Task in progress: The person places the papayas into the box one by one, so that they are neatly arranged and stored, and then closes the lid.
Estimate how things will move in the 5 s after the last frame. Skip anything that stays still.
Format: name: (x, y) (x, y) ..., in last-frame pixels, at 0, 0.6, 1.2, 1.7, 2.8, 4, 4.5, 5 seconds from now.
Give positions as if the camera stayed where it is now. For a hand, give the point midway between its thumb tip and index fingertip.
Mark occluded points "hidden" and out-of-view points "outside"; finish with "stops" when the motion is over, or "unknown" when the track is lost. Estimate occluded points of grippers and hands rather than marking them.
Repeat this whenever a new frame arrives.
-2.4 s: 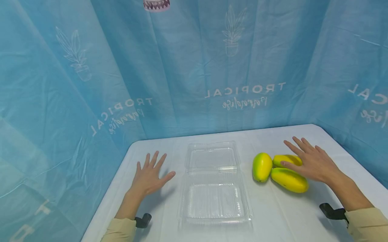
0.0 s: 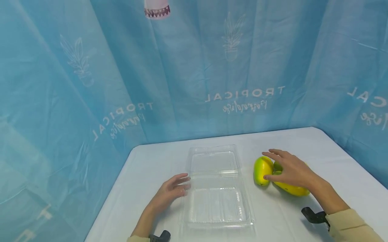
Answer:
yellow-green papaya: (263, 171) (263, 172) (263, 171) (263, 168) (250, 167) (232, 177) (225, 181) (220, 184)
right hand: (259, 165) (255, 170) (256, 170) (257, 168) (246, 168) (227, 179) (221, 182) (215, 185)

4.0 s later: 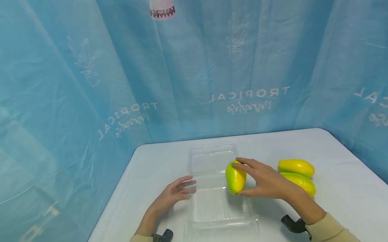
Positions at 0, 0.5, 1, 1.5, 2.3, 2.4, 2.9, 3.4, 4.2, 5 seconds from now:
yellow-green papaya: (236, 177) (229, 181) (224, 184) (218, 187) (211, 191) (210, 192) (206, 197) (204, 199) (201, 201) (200, 202)
right hand: (231, 179) (225, 182) (219, 185) (213, 188) (206, 192) unknown

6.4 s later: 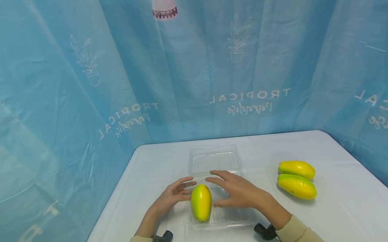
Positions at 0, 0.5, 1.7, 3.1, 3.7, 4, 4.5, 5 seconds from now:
yellow-green papaya: (297, 169) (297, 169) (297, 169) (297, 169) (297, 169) (297, 169) (297, 169) (282, 163)
right hand: (205, 192) (208, 187) (231, 169) (259, 160) (264, 160) (268, 162) (272, 164) (275, 165)

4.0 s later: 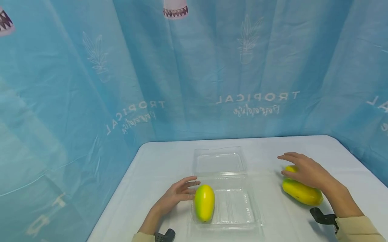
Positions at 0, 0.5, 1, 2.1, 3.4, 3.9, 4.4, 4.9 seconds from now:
yellow-green papaya: (292, 169) (292, 169) (293, 166) (294, 171) (288, 168) (283, 167) (281, 164) (277, 162)
right hand: (274, 165) (278, 168) (281, 168) (283, 170) (280, 165) (277, 164) (276, 165) (273, 166)

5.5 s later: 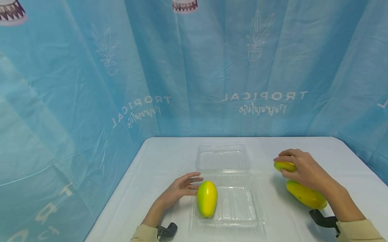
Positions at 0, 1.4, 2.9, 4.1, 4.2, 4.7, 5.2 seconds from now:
yellow-green papaya: (286, 166) (271, 170) (253, 175) (238, 180) (236, 181) (233, 185) (231, 188)
right hand: (273, 166) (258, 170) (240, 178) (226, 185) (225, 185) (221, 190) (220, 193)

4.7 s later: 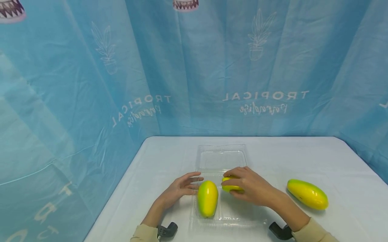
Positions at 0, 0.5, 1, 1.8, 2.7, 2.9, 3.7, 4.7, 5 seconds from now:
right hand: (222, 190) (221, 193) (221, 193) (222, 191) (226, 182) (228, 177) (242, 168) (259, 172) (265, 174)

